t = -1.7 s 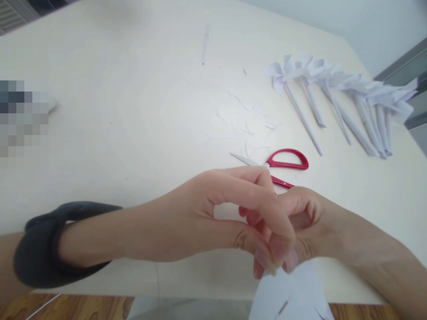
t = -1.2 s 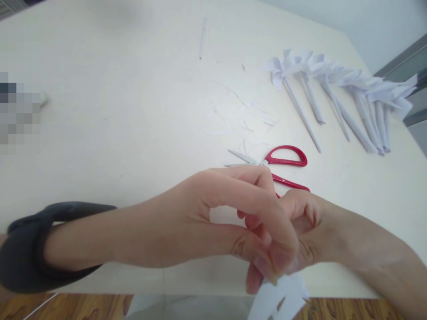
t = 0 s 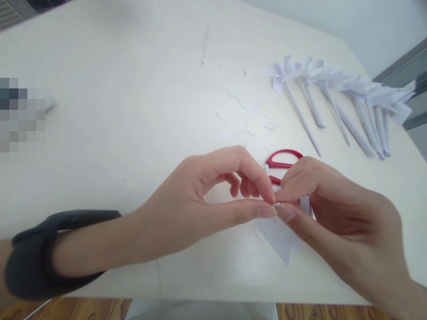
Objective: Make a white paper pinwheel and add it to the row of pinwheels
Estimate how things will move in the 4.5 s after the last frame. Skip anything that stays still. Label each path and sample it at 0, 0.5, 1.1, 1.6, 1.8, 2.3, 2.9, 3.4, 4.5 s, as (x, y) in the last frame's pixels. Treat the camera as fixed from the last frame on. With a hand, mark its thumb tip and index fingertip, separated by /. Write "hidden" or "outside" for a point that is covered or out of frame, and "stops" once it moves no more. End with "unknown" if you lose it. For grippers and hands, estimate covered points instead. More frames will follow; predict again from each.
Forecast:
red-handled scissors: (271, 168) (271, 168) (271, 168) (292, 170) (300, 177) (292, 181) (284, 186) (283, 188) (280, 188)
white slit paper square: (284, 231) (289, 244) (287, 231) (279, 237) (283, 232) (279, 233) (275, 238) (269, 238) (259, 236)
left hand: (273, 205)/(272, 208) (265, 199)/(268, 210) (256, 178)/(258, 186) (249, 188)/(256, 194) (248, 185)/(252, 189) (249, 188)/(251, 193) (254, 184)/(239, 188) (253, 182)/(242, 187) (244, 185)/(246, 185)
right hand: (275, 208)/(280, 215) (294, 183)/(286, 183) (279, 177)/(279, 168) (276, 190)/(291, 166) (285, 196)/(301, 169) (285, 191)/(295, 169) (295, 202)/(291, 175) (292, 204)/(289, 178) (284, 206)/(287, 183)

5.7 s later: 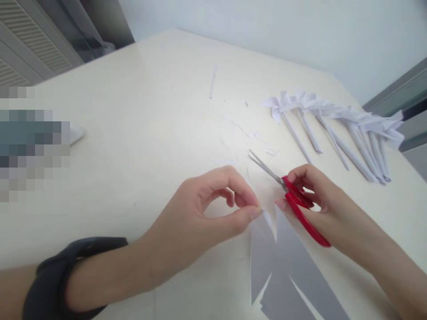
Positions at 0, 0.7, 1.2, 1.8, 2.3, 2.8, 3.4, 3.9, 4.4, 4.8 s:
red-handled scissors: (290, 191) (274, 191) stops
white slit paper square: (280, 265) (270, 280) (260, 277) (255, 277) (256, 271) (243, 260) (254, 263) (249, 267) (263, 244) (265, 239)
left hand: (254, 209)/(254, 215) (252, 219)/(256, 224) (255, 218)/(252, 217) (257, 219)/(255, 215) (255, 218)/(257, 216) (246, 201)/(253, 196) (137, 117)/(121, 86) (106, 124)/(89, 90) (281, 231)/(285, 205) (263, 225)/(260, 228)
right hand: (281, 201)/(290, 190) (288, 197)/(281, 187) (269, 230)/(262, 223) (266, 226)/(261, 221) (270, 222)/(264, 222) (274, 220)/(272, 221) (280, 212)/(274, 222) (276, 209)/(270, 220) (292, 195)/(287, 201) (300, 198)/(291, 199)

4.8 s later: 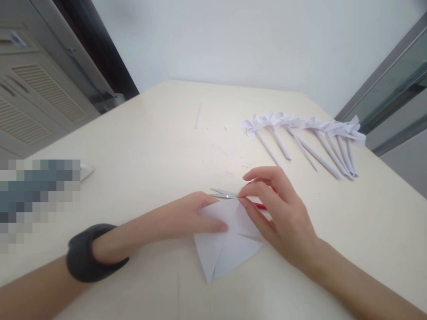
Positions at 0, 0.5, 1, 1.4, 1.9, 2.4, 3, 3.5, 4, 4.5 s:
white slit paper square: (227, 236) (234, 247) (222, 238) (222, 235) (219, 233) (220, 233) (217, 224) (220, 219) (220, 220) (225, 219)
left hand: (228, 226)/(230, 231) (230, 228)/(232, 242) (218, 229)/(227, 237) (222, 231)/(228, 233) (219, 228)/(219, 239) (218, 228)/(223, 237) (213, 222)/(224, 218) (208, 227)/(221, 216) (219, 217)/(231, 222) (223, 229)/(226, 222)
right hand: (250, 199)/(243, 200) (247, 206)/(240, 210) (238, 227)/(227, 231) (238, 231)/(226, 233) (238, 236)/(225, 232) (238, 211)/(234, 219) (237, 206)/(237, 232) (230, 224)/(237, 244) (230, 216)/(231, 241) (234, 232)/(245, 251)

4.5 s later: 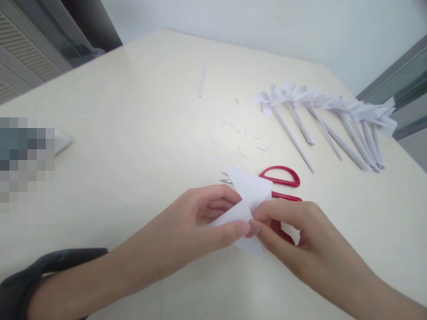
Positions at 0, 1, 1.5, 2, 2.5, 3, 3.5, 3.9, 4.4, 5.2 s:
white slit paper square: (248, 212) (242, 209) (241, 207) (241, 207) (246, 204) (244, 211) (238, 211) (243, 212) (239, 218) (242, 214)
left hand: (250, 225)/(251, 216) (237, 207)/(241, 206) (241, 216)/(246, 211) (240, 221)/(247, 204) (244, 225)/(260, 205) (257, 239)/(255, 218) (242, 216)/(242, 222) (239, 212)/(242, 217) (239, 210)/(238, 218) (235, 210)/(228, 216)
right hand: (258, 226)/(275, 250) (257, 220)/(252, 217) (254, 221)/(252, 226) (254, 222)/(256, 229) (256, 215)/(262, 222) (258, 216)/(260, 224) (252, 222)/(255, 226) (260, 213)/(260, 215) (264, 208)/(266, 210) (270, 182)/(264, 181)

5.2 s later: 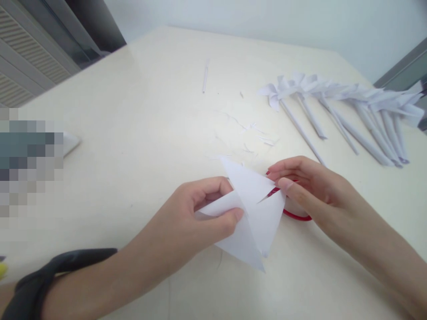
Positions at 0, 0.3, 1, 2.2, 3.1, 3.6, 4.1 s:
white slit paper square: (250, 213) (250, 208) (251, 208) (249, 202) (245, 210) (249, 221) (251, 216)
left hand: (242, 210)/(234, 216) (242, 220)/(237, 223) (243, 210)/(232, 221) (241, 193)/(231, 203) (239, 200)/(233, 211) (241, 207)/(241, 215) (245, 208)/(239, 217)
right hand: (279, 180)/(272, 178) (273, 185)/(280, 194) (278, 187)/(289, 196) (292, 174)/(292, 186) (267, 216)/(258, 216) (278, 229)/(256, 200) (258, 233)/(254, 198)

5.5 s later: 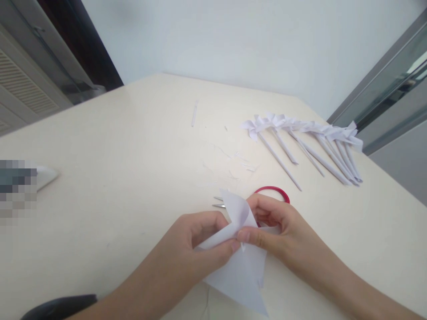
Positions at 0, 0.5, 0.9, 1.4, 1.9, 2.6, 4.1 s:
white slit paper square: (242, 247) (244, 251) (245, 250) (246, 255) (245, 255) (243, 251) (240, 242)
left hand: (239, 238)/(229, 251) (245, 240)/(243, 251) (248, 248)/(243, 252) (243, 247)/(240, 253) (245, 249)/(243, 254) (244, 256)/(239, 261) (232, 235)/(234, 238)
right hand: (236, 232)/(241, 229) (241, 230)/(245, 231) (242, 232)/(249, 232) (244, 242)/(249, 238) (249, 247)/(247, 238) (250, 252)/(237, 232) (259, 239)/(249, 211)

